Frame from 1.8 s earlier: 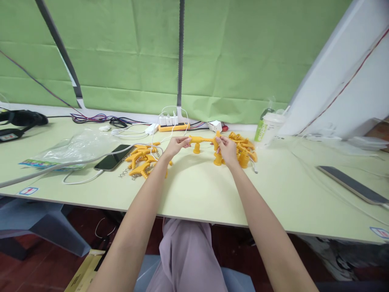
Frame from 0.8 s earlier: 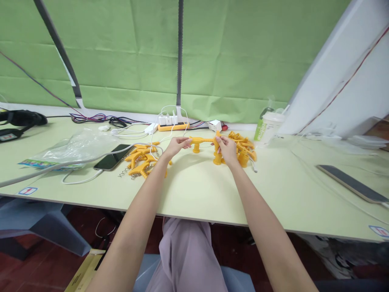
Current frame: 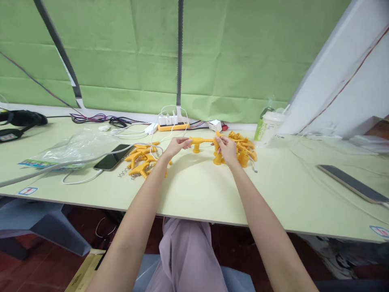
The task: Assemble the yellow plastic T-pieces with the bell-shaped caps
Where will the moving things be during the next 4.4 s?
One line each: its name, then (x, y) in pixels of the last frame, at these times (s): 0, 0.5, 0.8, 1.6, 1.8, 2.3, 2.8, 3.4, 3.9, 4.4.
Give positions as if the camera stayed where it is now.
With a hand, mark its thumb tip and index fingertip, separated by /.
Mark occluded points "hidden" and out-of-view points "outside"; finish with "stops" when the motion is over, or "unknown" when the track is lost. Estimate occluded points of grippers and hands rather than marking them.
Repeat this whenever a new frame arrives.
yellow T-handle corkscrew with cap: (207, 140) (206, 140) (206, 140) (206, 141) (206, 141) (230, 126) (243, 139) hidden hidden hidden
yellow T-handle corkscrew: hidden hidden hidden hidden hidden hidden hidden (178, 150) (188, 138) (200, 141)
left hand: (193, 140)/(192, 142) (193, 140)/(192, 142) (193, 141)/(192, 142) (191, 137)/(188, 147) (191, 137)/(188, 146) (184, 141)/(182, 143) (169, 154)/(167, 151) (169, 150)/(174, 148) (180, 142)/(183, 143) (192, 141)/(193, 140)
right hand: (216, 136)/(215, 142) (216, 136)/(215, 142) (216, 136)/(215, 142) (215, 136)/(215, 142) (215, 136)/(215, 142) (239, 128)/(237, 133) (252, 132)/(257, 134) (197, 151)/(194, 146) (196, 151)/(195, 139) (197, 144)/(202, 140)

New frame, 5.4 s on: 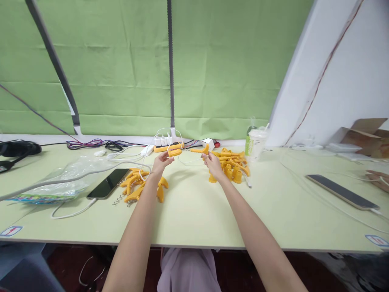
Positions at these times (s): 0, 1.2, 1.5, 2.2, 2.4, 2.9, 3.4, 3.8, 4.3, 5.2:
yellow bell-shaped cap: (174, 152) (186, 159) (183, 159) (183, 158) (182, 158) (185, 158) stops
left hand: (175, 157)/(172, 150) (183, 161)/(183, 157) (180, 162)/(180, 156) (180, 162)/(180, 154) (180, 162)/(180, 154) (182, 160)/(181, 155) (183, 160)/(181, 157) (184, 163)/(183, 157) stops

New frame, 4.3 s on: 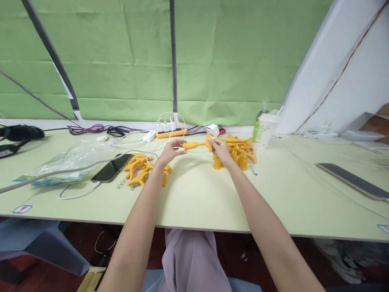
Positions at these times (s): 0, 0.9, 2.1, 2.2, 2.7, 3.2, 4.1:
left hand: (188, 152)/(186, 141) (188, 151)/(186, 143) (187, 145)/(187, 149) stops

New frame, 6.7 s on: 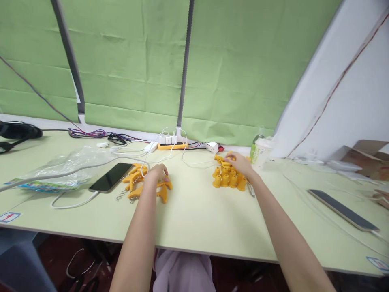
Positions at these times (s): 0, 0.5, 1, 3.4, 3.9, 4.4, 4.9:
yellow T-handle corkscrew: (166, 182) (174, 181) (185, 180) hidden hidden (209, 162) (210, 164)
yellow bell-shaped cap: hidden (208, 172) (201, 179) (186, 156) (191, 161) stops
yellow T-handle corkscrew: (163, 195) (175, 204) stops
left hand: (167, 182)/(166, 176) (175, 177)/(171, 174) (186, 178)/(183, 171) (185, 157)/(186, 154) (189, 164)/(190, 157) (188, 166)/(189, 157) (189, 168)/(191, 158)
right hand: (227, 160)/(227, 159) (209, 169)/(209, 168) (201, 175)/(197, 173) unknown

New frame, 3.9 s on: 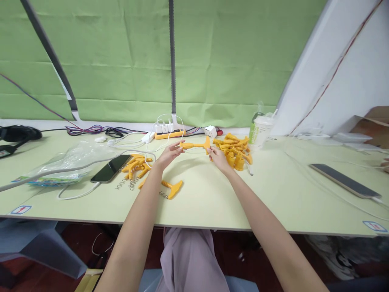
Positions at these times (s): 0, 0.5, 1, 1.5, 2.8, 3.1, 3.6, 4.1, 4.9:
left hand: (183, 149)/(185, 142) (183, 151)/(185, 142) (184, 153)/(186, 143) (185, 151)/(185, 141) (191, 154)/(190, 148) (189, 152)/(188, 140) (189, 145)/(188, 151) (186, 143)/(185, 152) (185, 142)/(185, 155)

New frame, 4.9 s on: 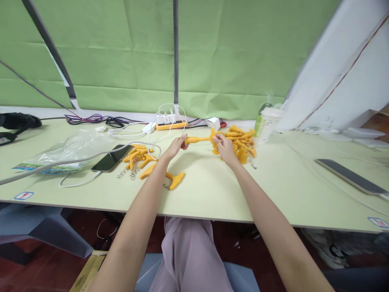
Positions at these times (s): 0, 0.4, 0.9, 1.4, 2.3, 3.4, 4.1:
left hand: (188, 133)/(188, 147) (192, 136)/(191, 145) (194, 143)/(193, 140) (193, 140)/(193, 140) (193, 140)/(192, 140) (195, 141)/(194, 137) (197, 143)/(194, 131)

